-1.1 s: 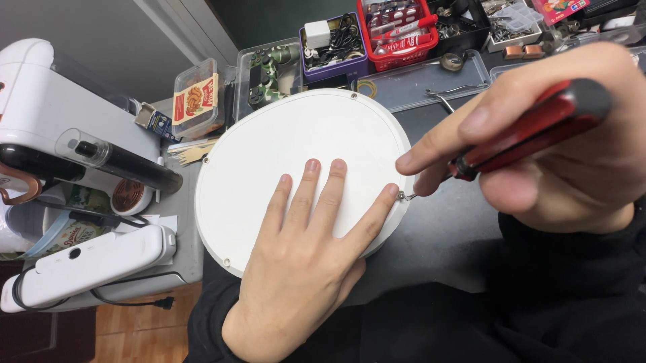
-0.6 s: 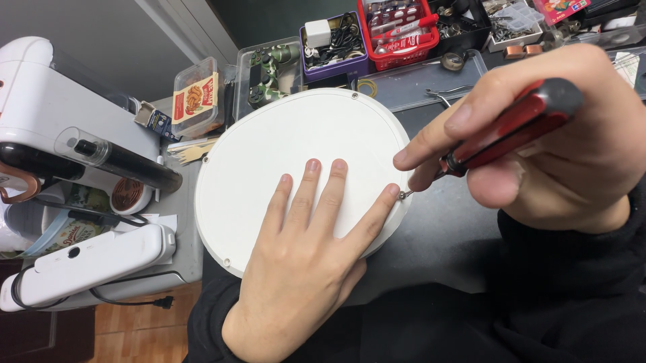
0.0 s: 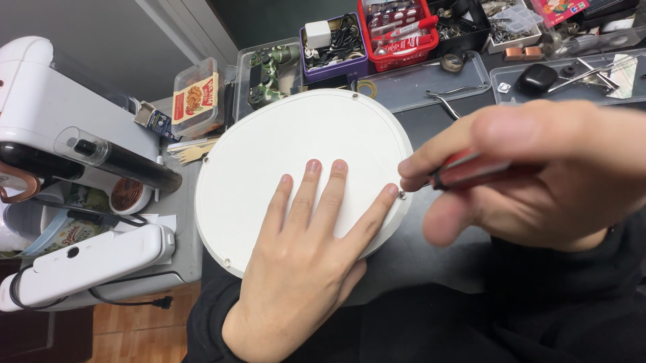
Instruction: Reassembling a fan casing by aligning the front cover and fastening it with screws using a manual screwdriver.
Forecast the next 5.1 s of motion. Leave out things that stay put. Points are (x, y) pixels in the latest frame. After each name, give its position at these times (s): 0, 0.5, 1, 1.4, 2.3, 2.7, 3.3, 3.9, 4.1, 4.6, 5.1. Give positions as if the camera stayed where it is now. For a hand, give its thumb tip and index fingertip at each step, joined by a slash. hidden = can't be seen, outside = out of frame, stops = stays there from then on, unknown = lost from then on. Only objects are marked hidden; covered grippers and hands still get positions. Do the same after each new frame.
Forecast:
red and black screwdriver: (472, 169) (474, 139) (486, 127) (485, 125) (463, 122) (463, 130) (483, 138) (464, 163) (465, 157) (466, 153) (471, 176)
right hand: (438, 197)/(450, 137) (448, 168)/(505, 68) (443, 176)/(511, 75) (441, 189)/(509, 61) (447, 150)/(489, 49) (420, 193)/(495, 65) (484, 179)/(492, 81) (456, 213)/(484, 124) (522, 162)/(486, 116) (480, 185)/(475, 113) (425, 214)/(481, 132)

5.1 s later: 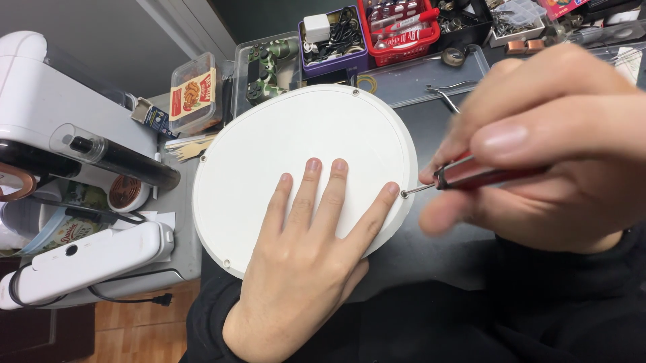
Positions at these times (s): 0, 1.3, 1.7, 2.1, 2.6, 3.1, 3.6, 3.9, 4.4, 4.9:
red and black screwdriver: (474, 174) (468, 185) (470, 164) (480, 165) (478, 163) (463, 170) (478, 169) (470, 165) (489, 174) (477, 166)
left hand: (357, 252)/(395, 186) (355, 254)/(394, 185) (356, 250)/(396, 186) (352, 248)/(394, 185) (357, 257)/(397, 187) (354, 243)/(397, 184) (357, 247)/(397, 188) (355, 241)/(395, 184) (364, 230)/(402, 192) (356, 240)/(396, 189)
right hand: (427, 213)/(486, 128) (434, 220)/(467, 153) (435, 178)/(471, 117) (503, 169)/(466, 136) (436, 175)/(483, 143) (516, 156)/(484, 138) (444, 191)/(499, 147) (519, 176)/(487, 135) (464, 205)/(525, 105) (534, 142)/(491, 120)

